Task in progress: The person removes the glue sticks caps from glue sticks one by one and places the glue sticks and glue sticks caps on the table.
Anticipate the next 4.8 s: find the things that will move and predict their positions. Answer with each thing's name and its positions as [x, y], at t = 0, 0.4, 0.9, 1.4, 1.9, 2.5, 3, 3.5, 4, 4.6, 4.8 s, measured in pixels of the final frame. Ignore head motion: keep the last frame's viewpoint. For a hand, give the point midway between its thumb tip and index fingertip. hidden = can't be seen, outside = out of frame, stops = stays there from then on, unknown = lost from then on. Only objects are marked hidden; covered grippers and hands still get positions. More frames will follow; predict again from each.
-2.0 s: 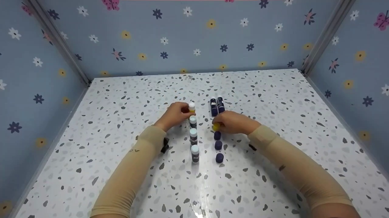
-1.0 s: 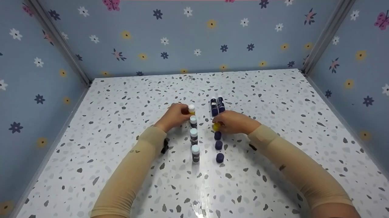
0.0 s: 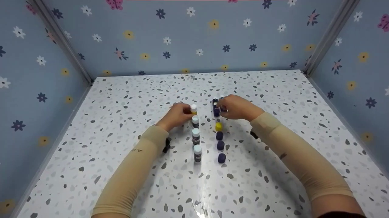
dark blue glue stick: [215, 104] [215, 104] [215, 104] [214, 102] [211, 102] [212, 94] [214, 86] [216, 82] [214, 86] [207, 96] [205, 98]
left hand: [192, 112] [192, 112] [192, 112] [192, 112] [192, 112] [192, 112] [190, 112] [181, 105] [181, 90] [191, 92] [193, 93]
right hand: [215, 110] [212, 102] [211, 101] [210, 102] [209, 102] [208, 96] [212, 91] [215, 88] [214, 91] [210, 98] [210, 100]

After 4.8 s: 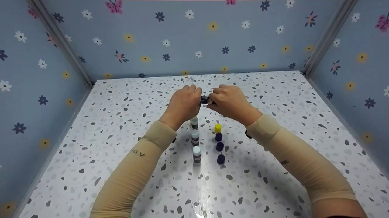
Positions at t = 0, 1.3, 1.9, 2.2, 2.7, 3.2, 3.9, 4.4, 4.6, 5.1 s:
dark blue glue stick: [204, 99] [202, 102] [200, 103] [202, 103] [202, 103] [193, 101] [182, 96] [180, 94] [180, 93] [178, 91]
dark blue glue stick cap: hidden [214, 102] [212, 103] [210, 104] [211, 103] [222, 100] [230, 98] [226, 99] [224, 101] [218, 104]
left hand: [192, 95] [189, 99] [188, 101] [190, 101] [191, 103] [182, 102] [174, 100] [180, 98] [181, 97] [179, 92]
right hand: [209, 101] [206, 100] [205, 102] [204, 103] [204, 103] [215, 100] [223, 97] [221, 97] [219, 99] [214, 104]

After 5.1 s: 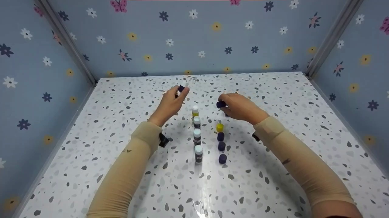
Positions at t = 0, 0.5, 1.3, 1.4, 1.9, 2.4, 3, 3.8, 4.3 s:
dark blue glue stick: [181, 90] [180, 89] [180, 91] [181, 91] [182, 91] [185, 87] [190, 95] [194, 103] [195, 103]
dark blue glue stick cap: [221, 104] [219, 112] [219, 119] stops
left hand: [182, 91] [179, 90] [178, 93] [179, 93] [181, 90] [184, 88] [189, 95] [191, 105] [192, 106]
right hand: [216, 104] [215, 111] [214, 119] stops

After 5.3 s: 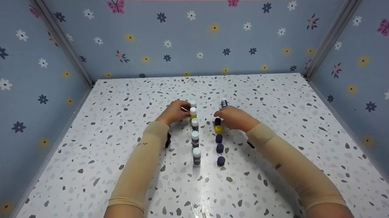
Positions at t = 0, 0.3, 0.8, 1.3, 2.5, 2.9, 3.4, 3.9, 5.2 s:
dark blue glue stick: [224, 104] [224, 104] [224, 104] [225, 105] [223, 103] [221, 94] [216, 89] [205, 96] [201, 104]
dark blue glue stick cap: hidden hidden [226, 114] [226, 114] hidden hidden hidden [214, 99] [211, 104]
left hand: [189, 108] [185, 106] [178, 102] [175, 100] [172, 98] [178, 93] [189, 91] [193, 93] [188, 100]
right hand: [215, 118] [217, 111] [221, 103] [223, 104] [219, 107] [220, 100] [216, 92] [207, 98] [201, 105]

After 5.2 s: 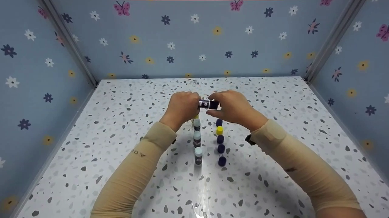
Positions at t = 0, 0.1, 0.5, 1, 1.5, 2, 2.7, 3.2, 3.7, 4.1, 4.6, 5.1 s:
dark blue glue stick: [203, 104] [203, 104] [202, 105] [203, 108] [202, 109] [203, 109] [201, 108] [187, 103] [187, 103] [186, 98] [185, 96] [181, 95]
dark blue glue stick cap: [213, 105] [213, 105] [212, 106] [211, 108] [211, 109] [212, 109] [212, 109] [223, 105] [223, 101] [222, 97] [222, 96] [221, 102]
left hand: [191, 100] [190, 101] [190, 102] [191, 105] [191, 107] [192, 108] [191, 109] [177, 106] [180, 105] [185, 100] [187, 98] [181, 94]
right hand: [204, 105] [204, 106] [206, 109] [206, 111] [206, 111] [206, 112] [208, 109] [216, 106] [217, 99] [217, 95] [218, 95] [216, 101]

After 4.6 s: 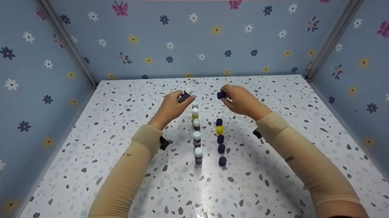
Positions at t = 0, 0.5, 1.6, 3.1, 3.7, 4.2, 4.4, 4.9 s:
dark blue glue stick: [184, 96] [180, 95] [178, 96] [180, 88] [181, 86] [189, 95] [190, 97] [194, 98]
dark blue glue stick cap: [221, 95] [221, 101] [220, 114] stops
left hand: [186, 98] [181, 94] [177, 96] [179, 86] [180, 86] [187, 94] [189, 96] [189, 99]
right hand: [217, 94] [216, 101] [215, 112] stops

